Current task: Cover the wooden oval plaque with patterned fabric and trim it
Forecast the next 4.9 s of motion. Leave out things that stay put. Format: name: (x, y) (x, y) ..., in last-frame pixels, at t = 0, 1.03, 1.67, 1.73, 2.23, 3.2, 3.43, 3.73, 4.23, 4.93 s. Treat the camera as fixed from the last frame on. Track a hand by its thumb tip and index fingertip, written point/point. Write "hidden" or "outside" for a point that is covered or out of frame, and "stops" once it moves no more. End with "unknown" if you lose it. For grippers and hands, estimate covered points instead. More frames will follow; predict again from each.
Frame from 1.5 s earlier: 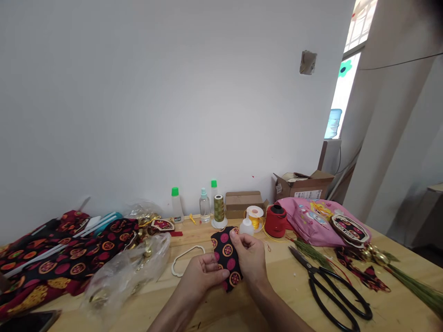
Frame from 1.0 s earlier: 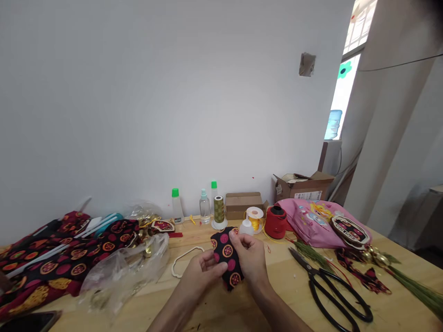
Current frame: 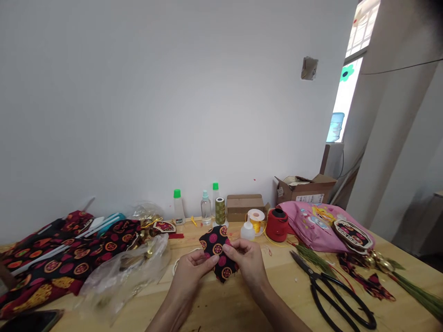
oval wooden plaque with patterned fabric: (219, 252) (219, 269) (214, 259) (214, 259) (214, 272) (212, 283) (212, 276) (208, 271) (205, 267) (213, 251)
left hand: (220, 255)/(221, 252) (216, 250)/(219, 246) (206, 242)/(209, 240) (208, 243)/(210, 241) (215, 251)/(215, 251) (209, 247)/(210, 257) (208, 245)/(210, 252) (203, 243)/(206, 248) (206, 244)/(206, 250) (211, 248)/(210, 245)
right hand: (222, 244)/(223, 252) (220, 245)/(219, 255) (216, 251)/(217, 251) (217, 250)/(217, 253) (216, 251)/(217, 262) (216, 257)/(214, 267) (213, 258)/(212, 265) (217, 251)/(212, 267) (217, 258)/(214, 264) (218, 254)/(217, 249)

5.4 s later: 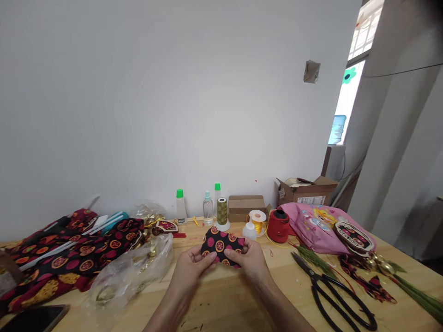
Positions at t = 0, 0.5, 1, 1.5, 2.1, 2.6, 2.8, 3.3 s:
oval wooden plaque with patterned fabric: (222, 246) (219, 241) (219, 244) (223, 250) (215, 258) (214, 259) (224, 244) (216, 249)
left hand: (217, 251)/(217, 246) (214, 248)/(212, 243) (211, 248)/(213, 243) (218, 252)/(221, 250) (215, 246)/(217, 244) (204, 238)/(213, 241) (195, 234)/(214, 238) (207, 240)/(216, 239)
right hand: (223, 251)/(226, 242) (221, 257)/(223, 237) (224, 246)/(223, 243) (228, 240)/(228, 253) (223, 245)/(223, 262) (220, 250)/(222, 258) (227, 248)/(224, 251) (225, 249)/(224, 239)

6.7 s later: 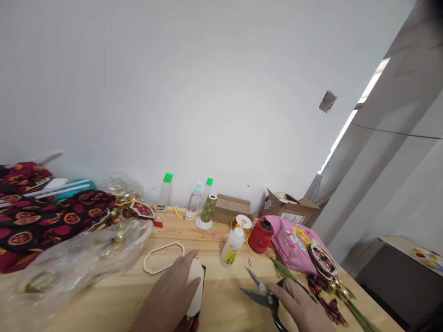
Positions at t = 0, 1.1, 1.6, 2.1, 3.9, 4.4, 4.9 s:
large black scissors: (272, 302) hidden hidden outside hidden hidden outside
white glue bottle with yellow label: (233, 245) (233, 245) (233, 245) (233, 245) (231, 225) (226, 215) (232, 217)
left hand: (202, 272)/(201, 249) (223, 277)/(219, 298) (273, 288)/(259, 297) (295, 301)/(277, 315) (231, 223)/(228, 217) (232, 216)/(229, 211) (232, 224)/(229, 220)

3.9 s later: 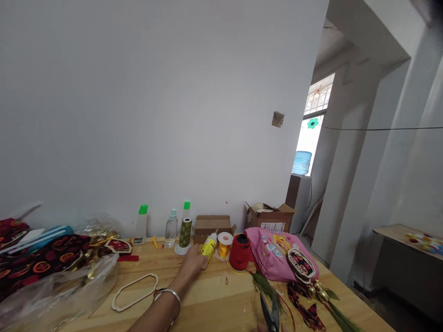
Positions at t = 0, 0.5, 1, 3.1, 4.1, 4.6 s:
oval wooden plaque with patterned fabric: (161, 319) (161, 319) (161, 319) (163, 319) outside (156, 326)
large black scissors: hidden hidden outside hidden (170, 308) (176, 306)
white glue bottle with yellow label: (208, 247) (205, 238) stops
left hand: (207, 245)/(205, 240) (210, 237)/(208, 233) (206, 246)/(205, 242) (162, 308)/(164, 294) (151, 316)/(169, 287) (156, 309)/(163, 298)

